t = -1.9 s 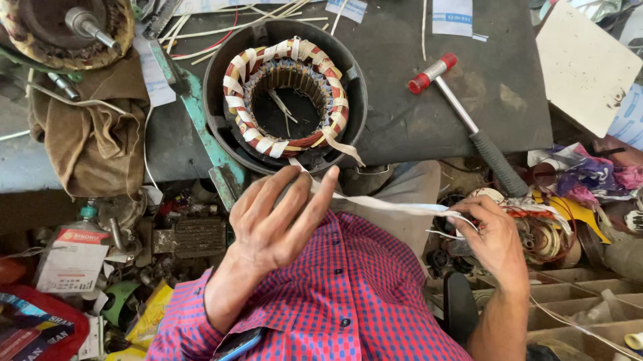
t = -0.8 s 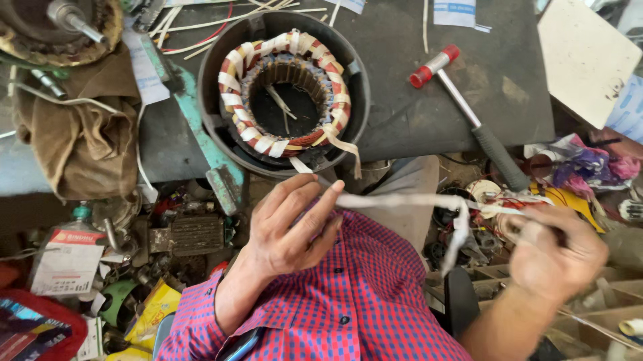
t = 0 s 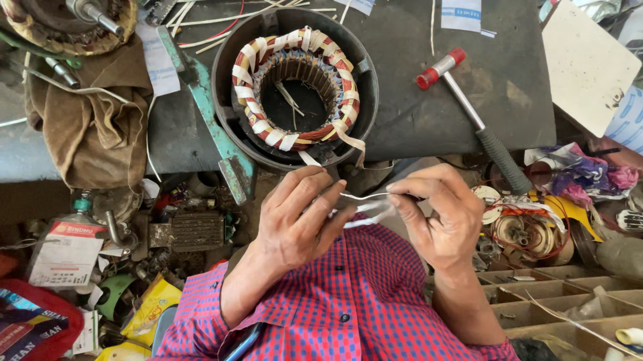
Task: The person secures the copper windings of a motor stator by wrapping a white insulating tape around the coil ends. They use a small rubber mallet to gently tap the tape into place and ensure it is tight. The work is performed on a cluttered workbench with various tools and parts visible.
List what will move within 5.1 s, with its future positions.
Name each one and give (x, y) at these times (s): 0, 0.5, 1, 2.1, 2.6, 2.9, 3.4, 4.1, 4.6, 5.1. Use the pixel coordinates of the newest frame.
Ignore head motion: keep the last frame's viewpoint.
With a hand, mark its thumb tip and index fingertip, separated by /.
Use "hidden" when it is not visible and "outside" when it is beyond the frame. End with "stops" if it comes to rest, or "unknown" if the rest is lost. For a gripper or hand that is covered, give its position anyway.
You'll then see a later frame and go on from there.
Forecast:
white insulating tape strip: (370, 214) (366, 225) (391, 197) (371, 157) (369, 157) (362, 160) (365, 162) (313, 136) (322, 135) (340, 115)
thin bent wire needle: (366, 197) (358, 200) (337, 107) (321, 113) (325, 130) (324, 131) (326, 133) hidden hidden (343, 159)
left hand: (349, 209)/(340, 183) (344, 205)/(333, 204) (338, 210)/(336, 200) (324, 167)/(323, 154) (323, 164)/(325, 140) (323, 166)/(323, 138) (318, 161)/(322, 132) (324, 174)/(315, 132) (329, 162)/(310, 100) (319, 143)/(324, 63)
right hand: (386, 192)/(397, 182) (380, 200)/(383, 189) (375, 95)/(364, 94) (336, 90)/(322, 101) (326, 103)/(312, 112) (311, 108)/(302, 115) (311, 116)/(294, 112) (353, 163)/(320, 97) (329, 168)/(317, 79) (340, 129)/(314, 73)

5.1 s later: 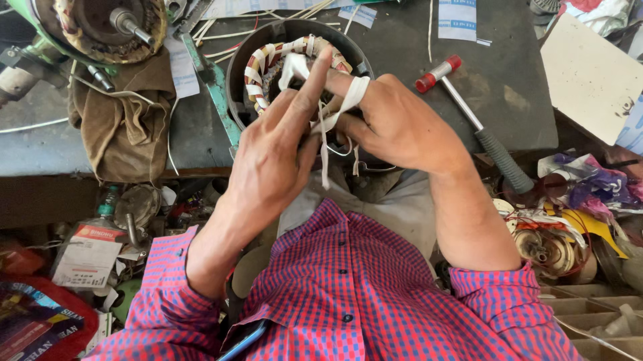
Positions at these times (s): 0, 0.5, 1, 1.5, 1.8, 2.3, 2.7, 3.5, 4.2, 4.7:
white insulating tape strip: (337, 108) (340, 92) (344, 93) (310, 92) (307, 89) (346, 198) (386, 193) (349, 166) stops
thin bent wire needle: (340, 151) (340, 144) (344, 147) (367, 187) (383, 214) (414, 267) (482, 257) (372, 177) (378, 182) (370, 186)
left hand: (317, 136)/(319, 56) (324, 110)/(338, 31) (317, 106)/(332, 30) (321, 182)/(317, 149) (311, 164)/(317, 143) (307, 162)/(316, 138) (305, 158)/(320, 132) (313, 158)/(319, 139) (316, 168)/(317, 136) (317, 170)/(314, 140)
right hand: (338, 123)/(312, 69) (329, 126)/(321, 107) (330, 128)/(333, 105) (319, 119)/(327, 109) (321, 113)/(318, 84) (384, 230)/(369, 232) (552, 262)/(538, 266) (354, 186)/(367, 160) (352, 180)/(355, 176) (341, 193)/(358, 172)

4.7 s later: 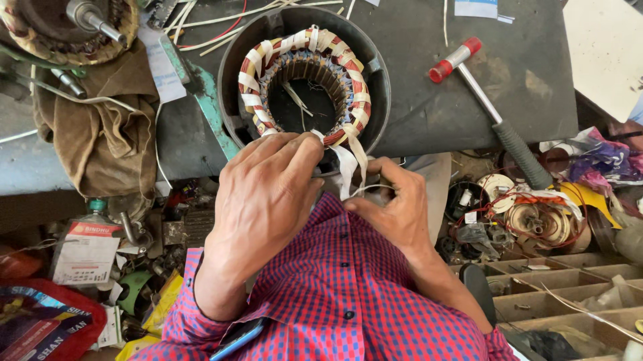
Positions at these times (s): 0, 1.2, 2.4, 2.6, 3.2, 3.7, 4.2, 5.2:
white insulating tape strip: (347, 168) (364, 203) (381, 217) (389, 203) (382, 199) (377, 201) (364, 216) (372, 210)
thin bent wire needle: (374, 188) (379, 247) (414, 275) (421, 258) (422, 237) (433, 234) hidden hidden
left hand: (318, 180)/(313, 149) (321, 187)/(320, 154) (322, 191)/(324, 157) (323, 188)/(325, 154) (323, 183)/(323, 141) (322, 183)/(318, 143) (319, 176)/(322, 139) (320, 176)/(312, 144)
right hand: (343, 196)/(360, 172) (376, 253)/(373, 248) (410, 259)/(404, 268) (421, 242)/(410, 232) (397, 228)/(396, 211) (396, 232)/(405, 222) (391, 274)/(389, 258) (391, 253)/(387, 233)

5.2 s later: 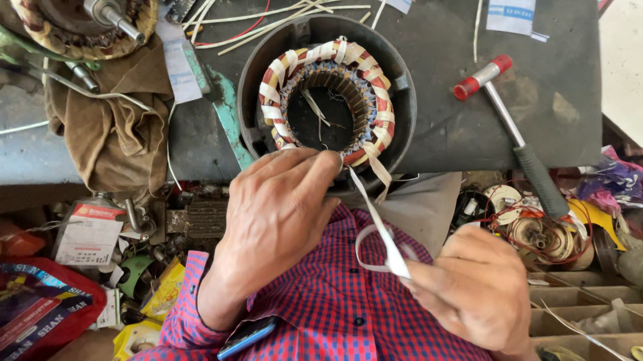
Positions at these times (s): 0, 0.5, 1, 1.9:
white insulating tape strip: (387, 239) (407, 208) (394, 139) (387, 139)
left hand: (335, 200)/(331, 168) (341, 199)/(344, 141) (363, 166)/(359, 152) (368, 137)/(340, 133)
right hand: (403, 287)/(401, 266) (447, 208)/(422, 186) (404, 123)/(416, 102) (366, 153)/(371, 125)

